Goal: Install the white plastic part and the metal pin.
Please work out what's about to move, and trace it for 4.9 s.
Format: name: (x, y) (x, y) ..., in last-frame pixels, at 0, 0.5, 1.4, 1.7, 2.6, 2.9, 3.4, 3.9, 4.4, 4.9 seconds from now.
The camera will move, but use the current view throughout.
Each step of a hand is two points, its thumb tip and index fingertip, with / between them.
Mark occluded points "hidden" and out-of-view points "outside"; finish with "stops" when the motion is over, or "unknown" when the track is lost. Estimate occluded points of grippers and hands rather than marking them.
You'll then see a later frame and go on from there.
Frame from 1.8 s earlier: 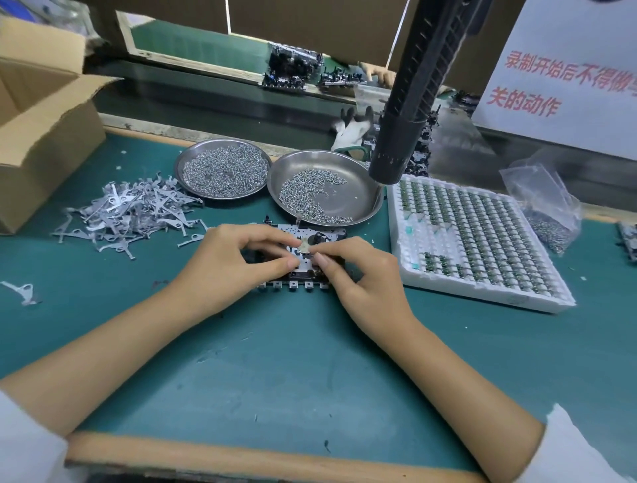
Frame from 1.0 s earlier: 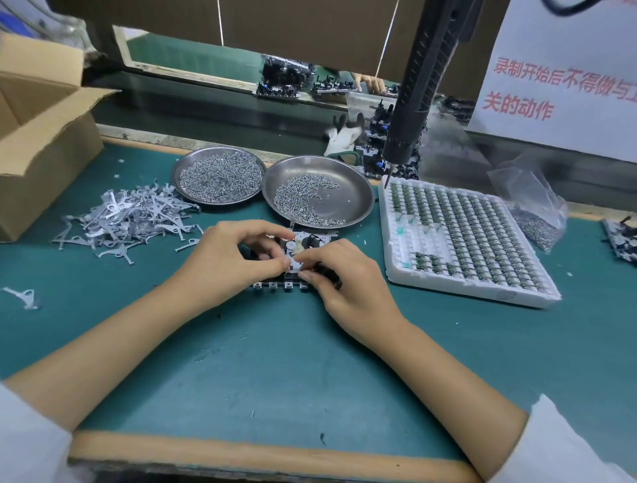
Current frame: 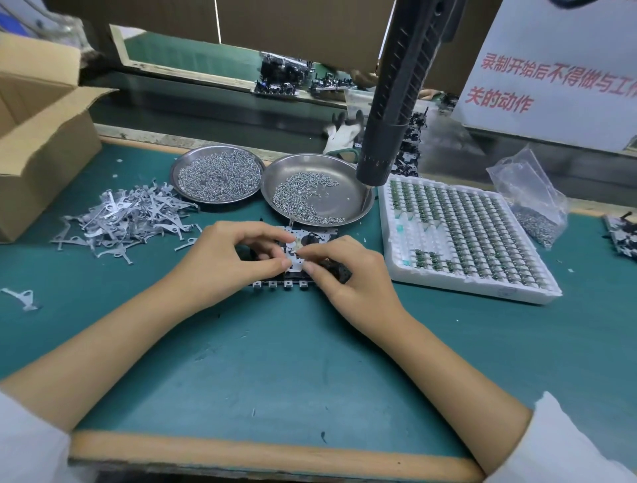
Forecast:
left hand: (289, 263)/(297, 242) (235, 182)/(235, 163) (251, 187)/(255, 182) (251, 191)/(260, 188) (291, 215)/(286, 206) (294, 218)/(287, 207) (302, 219)/(292, 193) (311, 224)/(301, 192) (315, 226)/(303, 202) (313, 223)/(303, 201)
right hand: (306, 263)/(298, 250) (325, 242)/(314, 231) (328, 239)/(314, 226) (311, 204)/(313, 194) (318, 206)/(313, 209) (308, 214)/(310, 215) (306, 205)/(309, 190) (305, 221)/(306, 208) stops

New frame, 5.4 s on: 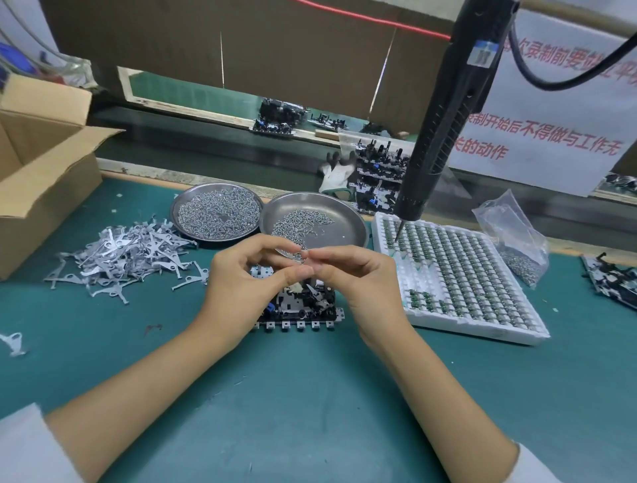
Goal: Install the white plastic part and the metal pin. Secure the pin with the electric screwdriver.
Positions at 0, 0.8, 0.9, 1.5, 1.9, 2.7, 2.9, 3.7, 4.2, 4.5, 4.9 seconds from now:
small green and silver component: hidden hidden hidden hidden (334, 264) (319, 270) (318, 271) hidden hidden (289, 307) (297, 306)
left hand: (312, 270)/(303, 247) (296, 252)/(295, 242) (298, 254)/(296, 244) (304, 263)/(302, 246) (310, 271)/(314, 257) (317, 276)/(319, 265) (318, 278)/(320, 268) (277, 270)/(287, 265) (290, 286)/(291, 281) (295, 317)/(300, 288) (295, 318)/(299, 299)
right hand: (306, 266)/(307, 251) (421, 250)/(401, 241) (444, 257)/(424, 244) (450, 255)/(434, 259) (344, 271)/(346, 266) (321, 276)/(317, 262) (320, 276)/(316, 259) (294, 309)/(287, 301) (294, 313)/(285, 307) (294, 313)/(290, 300) (369, 224)/(388, 190)

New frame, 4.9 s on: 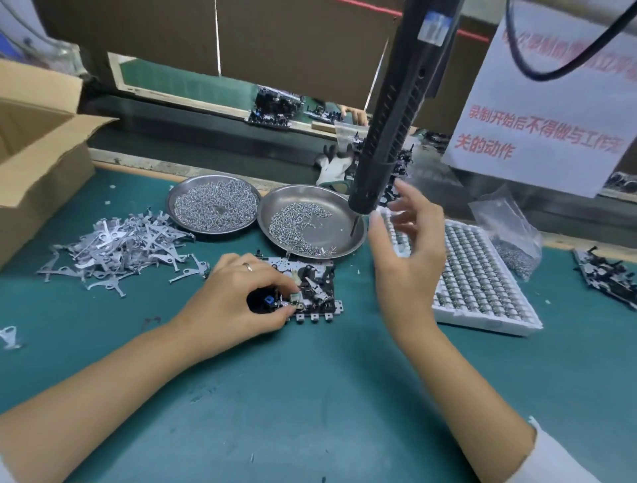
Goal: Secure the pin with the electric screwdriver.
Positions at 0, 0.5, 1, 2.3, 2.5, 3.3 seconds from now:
black electric screwdriver: (405, 90) (401, 107) (359, 155) (387, 154) (367, 163) (427, 91)
left hand: (295, 310)/(299, 291) (293, 308)/(298, 289) (294, 309)/(292, 294) (290, 309)/(298, 293) (289, 311)/(297, 293) (237, 224)/(255, 220)
right hand: (369, 216)/(389, 181) (355, 117)/(377, 114) (309, 172)/(326, 176) (332, 171)/(348, 178) (324, 176)/(340, 182) (246, 313)/(242, 288)

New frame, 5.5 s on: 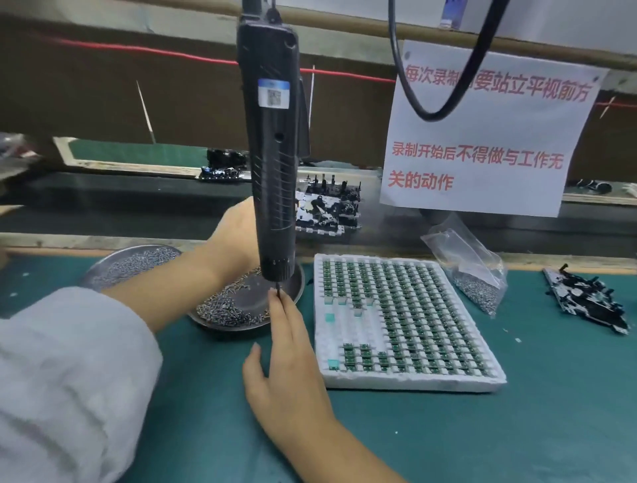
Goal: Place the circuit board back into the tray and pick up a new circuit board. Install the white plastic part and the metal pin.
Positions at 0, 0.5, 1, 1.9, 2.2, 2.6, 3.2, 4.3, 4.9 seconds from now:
black and silver circuit board mechanism: hidden (159, 371) (178, 394) (172, 408) stops
left hand: (274, 223)/(285, 217) (86, 436)/(126, 382) (104, 373)/(96, 365) (196, 386)/(201, 377) (192, 379)/(203, 366) (195, 388)/(198, 370) (199, 389)/(205, 367) (135, 285)/(143, 267) (138, 271)/(145, 272)
right hand: (250, 340)/(266, 282) (214, 377)/(216, 330) (202, 412)/(192, 380) (221, 371)/(215, 361) (225, 378)/(211, 368) (220, 388)/(208, 374) (224, 394)/(211, 377) (231, 373)/(220, 362) (229, 370)/(220, 360)

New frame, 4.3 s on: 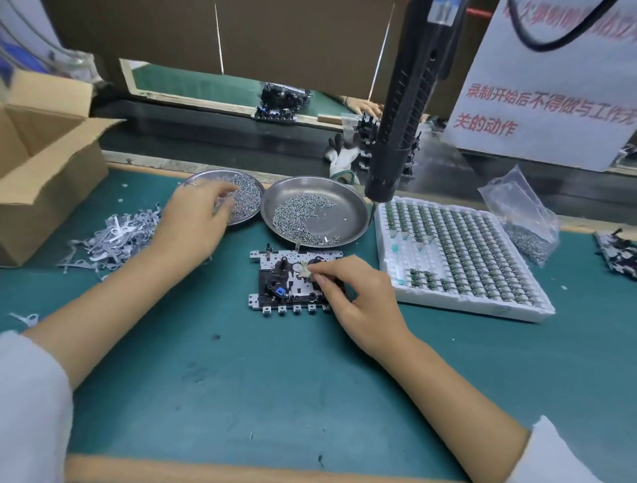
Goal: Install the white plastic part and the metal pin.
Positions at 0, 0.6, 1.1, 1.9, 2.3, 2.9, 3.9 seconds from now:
left hand: (231, 198)/(235, 184) (230, 188)/(232, 191) (305, 238)/(307, 232) (323, 254)/(329, 241) (326, 255)/(328, 242) (319, 242)/(314, 245) (331, 246)/(338, 254)
right hand: (321, 275)/(310, 266) (320, 272)/(311, 264) (327, 251)/(320, 246) (325, 255)/(314, 258) (328, 253)/(322, 261) (325, 253)/(317, 262) (332, 248)/(327, 240)

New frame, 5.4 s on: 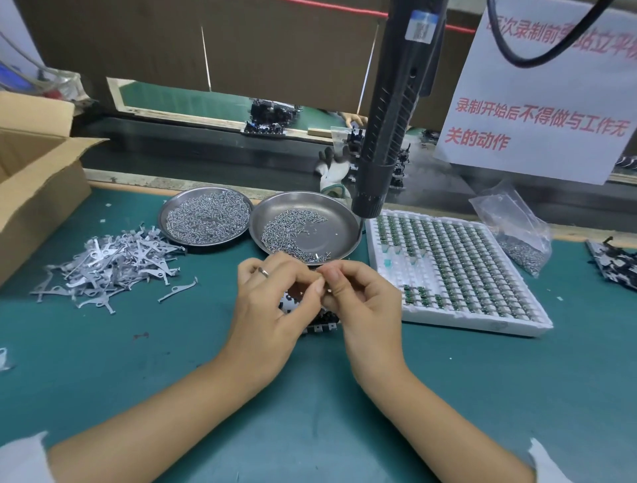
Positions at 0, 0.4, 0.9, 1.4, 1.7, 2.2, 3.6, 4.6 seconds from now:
left hand: (321, 278)/(321, 288) (271, 230)/(271, 239) (264, 230)/(265, 212) (304, 265)/(306, 254) (265, 237)/(266, 227) (278, 244)/(275, 237) (296, 256)/(292, 237) (297, 261)/(295, 245)
right hand: (322, 269)/(315, 272) (354, 250)/(347, 252) (331, 261)/(326, 259) (311, 264)/(294, 268) (290, 252)/(289, 236) (302, 237)/(300, 232) (296, 247)/(298, 234) (429, 244)/(410, 248)

